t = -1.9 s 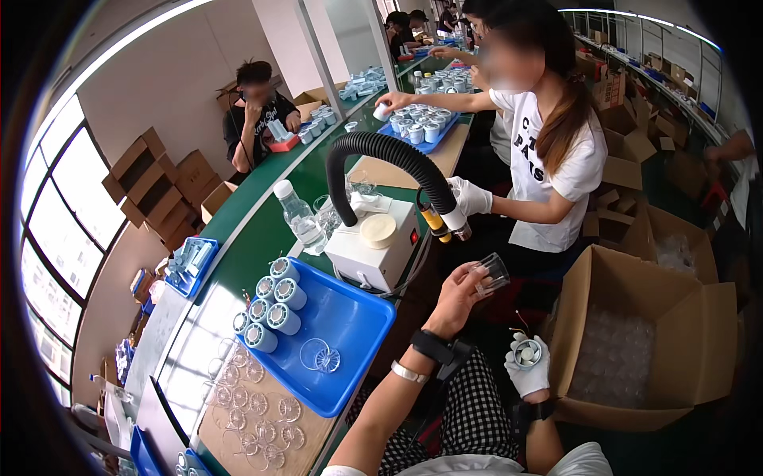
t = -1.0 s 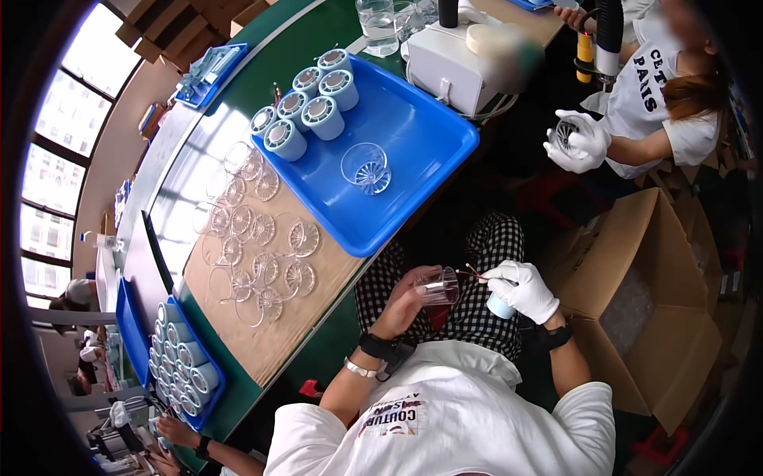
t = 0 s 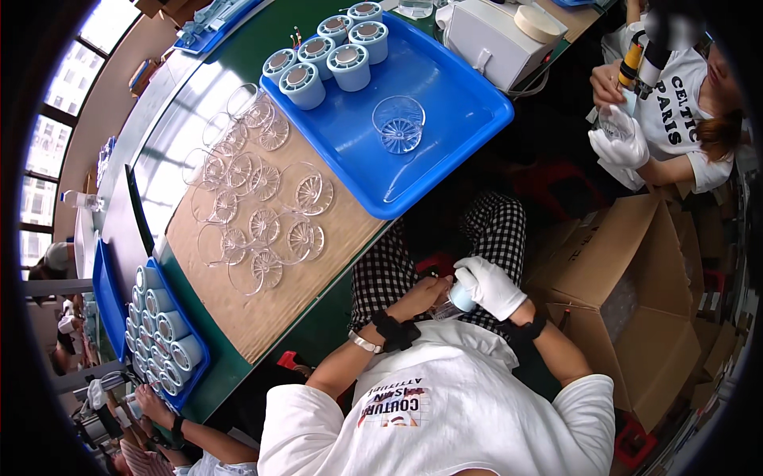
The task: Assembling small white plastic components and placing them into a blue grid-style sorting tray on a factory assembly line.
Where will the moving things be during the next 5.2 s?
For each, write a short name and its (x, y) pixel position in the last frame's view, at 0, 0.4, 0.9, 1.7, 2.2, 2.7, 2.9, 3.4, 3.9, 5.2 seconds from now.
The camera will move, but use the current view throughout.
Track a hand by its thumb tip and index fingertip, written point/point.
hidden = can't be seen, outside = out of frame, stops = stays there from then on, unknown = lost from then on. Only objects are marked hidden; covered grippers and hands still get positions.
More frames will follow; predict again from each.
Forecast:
light blue fan housing: (463, 296) (456, 282) (462, 284) (452, 280) (262, 307) (159, 113) (169, 133) (141, 85) stops
clear plastic cover: (445, 306) (445, 282) (452, 283) (450, 288) (276, 329) (162, 117) (174, 139) (149, 89) stops
light blue fan housing: (349, 67) (349, 67) (349, 67) (349, 67) (349, 67) (346, 62) (355, 70) (519, 101) (580, 135) (583, 144)
clear plastic cover: (399, 125) (399, 125) (399, 125) (399, 125) (399, 125) (399, 125) (399, 125) (399, 125) (404, 126) (434, 280)
left hand: (448, 279)/(450, 294) (437, 266)/(451, 261) (450, 303)/(452, 270) (438, 257)/(463, 263) (281, 358)/(315, 287) (180, 125)/(159, 110) (187, 141)/(168, 130) (268, 132)/(262, 70) (417, 145)/(400, 95) (428, 263)/(444, 254)
right hand: (458, 278)/(459, 265) (458, 304)/(466, 265) (470, 314)/(471, 267) (444, 301)/(456, 253) (457, 260)/(445, 223) (357, 75)/(370, 51) (370, 83)/(374, 61) (523, 145)/(523, 86) (594, 136)/(584, 125) (590, 127)/(584, 106)

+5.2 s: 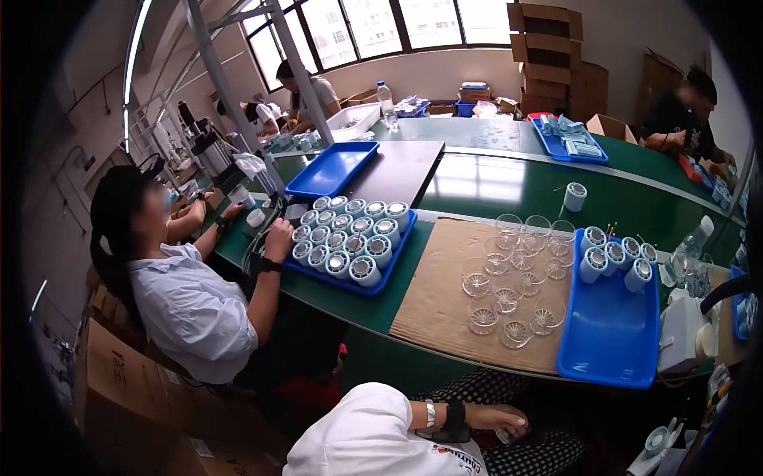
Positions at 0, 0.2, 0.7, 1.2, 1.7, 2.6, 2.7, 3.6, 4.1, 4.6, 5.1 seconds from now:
light blue fan housing: (656, 444) (591, 459) (539, 450) (534, 455) (505, 462) (517, 428) (514, 428) (508, 432) (493, 439) (502, 443) (475, 406)
clear plastic cover: (510, 432) (506, 451) (520, 412) (513, 427) (506, 431) (511, 423) (508, 422) (503, 426) (488, 433) (493, 444) (457, 410)
left hand: (522, 421)/(529, 428) (518, 441)/(528, 446) (532, 399)/(534, 411) (537, 408)/(529, 425) (527, 417)/(517, 432) (523, 400)/(520, 423) (519, 402)/(513, 427) (487, 442)/(517, 422) (491, 445)/(515, 424) (516, 420)/(516, 441) (491, 383)/(501, 412)
right hand: (670, 435)/(682, 421) (611, 449)/(627, 418) (555, 428)/(552, 427) (546, 435)/(544, 431) (508, 446)/(503, 441) (501, 440)/(532, 424) (498, 444)/(530, 424) (493, 451)/(530, 426) (487, 458)/(523, 432) (485, 444)/(531, 425) (514, 451)/(544, 419)

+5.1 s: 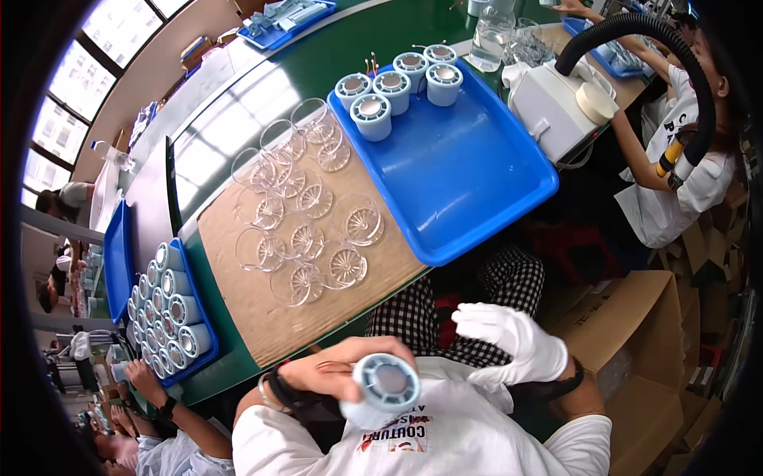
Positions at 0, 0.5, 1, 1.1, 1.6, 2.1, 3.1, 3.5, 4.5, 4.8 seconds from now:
light blue fan housing: (383, 387) (167, 109) (183, 105) stops
clear plastic cover: (371, 406) (171, 118) (186, 111) stops
light blue fan housing: (444, 83) (446, 83) (458, 112) (487, 126) (576, 226) (613, 203) (603, 237) (547, 294) (493, 337) (498, 336)
clear plastic cover: (346, 267) (346, 267) (346, 267) (346, 267) (344, 266) (491, 319) (507, 286) (480, 343) (452, 330) (446, 325)
left hand: (355, 396)/(412, 372) (219, 133)/(198, 121) (208, 190)/(186, 151) (232, 206)/(211, 159) (345, 294)/(338, 270) (479, 314)/(486, 274) (516, 279)/(517, 274) (482, 351)/(498, 326) (456, 301)/(470, 316) (447, 299)/(472, 311)
right hand: (472, 374)/(467, 329) (464, 92)/(466, 75) (470, 115)/(463, 99) (505, 134)/(493, 110) (600, 223)/(574, 195) (634, 196)/(619, 189) (620, 221)/(614, 205) (550, 266)/(551, 229) (477, 324)/(470, 313) (488, 320)/(499, 270)

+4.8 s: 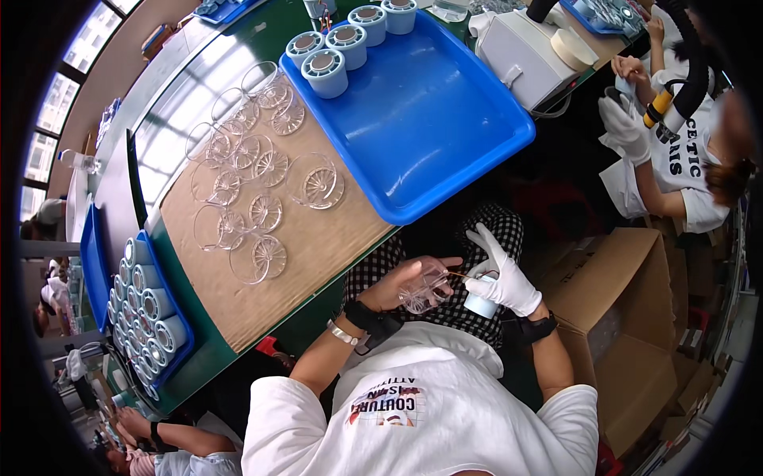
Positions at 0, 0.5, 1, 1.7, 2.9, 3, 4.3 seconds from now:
light blue fan housing: (482, 299) (476, 306) (471, 313) (465, 322) (456, 307) (455, 309) (144, 119)
clear plastic cover: (424, 289) (444, 281) (430, 283) hidden (447, 307) (445, 310) (152, 128)
light blue fan housing: (347, 45) (347, 45) (347, 45) (347, 45) hidden hidden (367, 53)
left hand: (423, 261)/(452, 273) (429, 256)/(465, 267) (417, 252)/(446, 268) (456, 292)/(462, 265) (461, 317)/(462, 273) (459, 324)/(461, 278) (176, 118)/(159, 114)
right hand: (469, 282)/(478, 228) (470, 282)/(455, 264) (475, 262)/(470, 257) (456, 294)/(442, 296) (469, 322)/(475, 270) (465, 326)/(471, 274) (385, 58)/(358, 42)

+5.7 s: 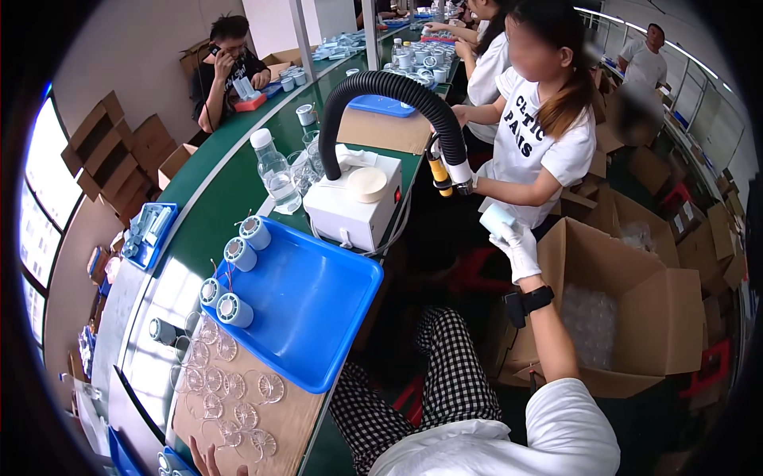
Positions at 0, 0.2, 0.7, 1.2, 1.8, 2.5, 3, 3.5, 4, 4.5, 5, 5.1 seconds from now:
light blue fan housing: (497, 221) (514, 212) (529, 217) (534, 225) (532, 227) (543, 199) (543, 199) hidden hidden hidden hidden hidden
light blue fan housing: (234, 311) (234, 311) (234, 311) (234, 311) (234, 311) (234, 311) (234, 311) (234, 311) (234, 311) (252, 308) (265, 346) (285, 338)
light blue fan housing: (240, 253) (240, 253) (240, 253) (240, 253) (240, 253) (240, 253) (240, 257) (260, 269) (284, 282) stops
light blue fan housing: (254, 232) (254, 232) (254, 232) (254, 232) (254, 232) (254, 232) (252, 236) (282, 256) (321, 278) stops
left hand: (242, 465)/(213, 445) (244, 463)/(217, 445) (257, 457)/(233, 438) (268, 457)/(243, 436) (276, 456)/(252, 433) (199, 420)/(148, 407) (252, 261)/(242, 228) (279, 255)/(264, 224) (276, 304)/(260, 255) (261, 317)/(259, 276) (260, 329)/(289, 296) (270, 308)/(308, 292)
right hand: (500, 225)/(503, 221) (513, 218)/(520, 212) (527, 225)/(538, 219) (532, 231)/(540, 225) (530, 234)/(539, 227) (559, 224)/(553, 215) (477, 301)/(470, 287) (470, 330)/(466, 317) (481, 339)/(476, 326) (469, 341)/(463, 331) (452, 346)/(445, 336) (442, 349)/(434, 338)

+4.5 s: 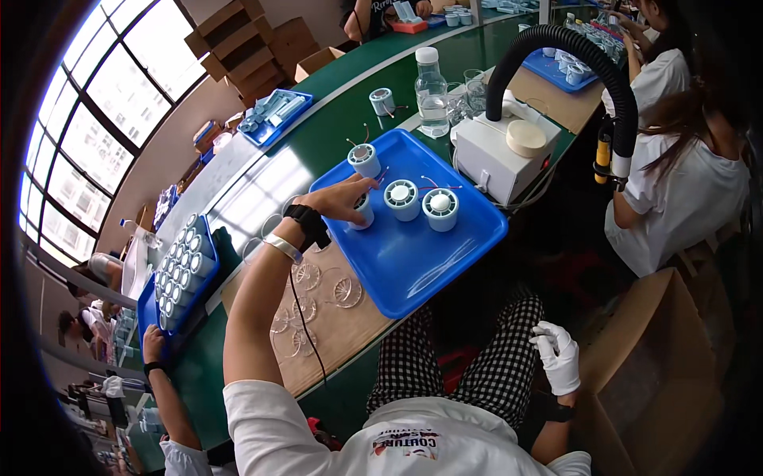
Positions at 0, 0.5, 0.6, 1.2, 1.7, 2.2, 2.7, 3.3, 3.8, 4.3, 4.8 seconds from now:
light blue fan housing: (360, 211) (367, 249) (394, 249) (486, 316) (481, 401) (599, 232) (568, 309) (579, 269) (506, 359) (510, 376) (487, 395)
clear plastic cover: (346, 292) (346, 292) (346, 292) (346, 292) (346, 292) (344, 285) (541, 259) (504, 302) (475, 354) (461, 358) (460, 370)
left hand: (364, 223)/(379, 184) (370, 230)/(411, 211) (390, 214)/(432, 215) (493, 305)/(492, 277) (472, 410)/(518, 364) (346, 297)/(336, 261) (553, 229)/(548, 233) (502, 280)/(512, 285) (469, 356)/(489, 338) (458, 355)/(473, 336) (465, 387)/(477, 350)
right hand: (542, 338)/(542, 325) (526, 334)/(525, 321) (517, 332)/(516, 318) (506, 303)/(511, 282) (497, 366)/(471, 340) (574, 224)/(599, 217) (579, 293)/(567, 285) (577, 244)/(580, 235) (495, 335)/(496, 309) (500, 356)/(495, 353) (476, 381)/(467, 379)

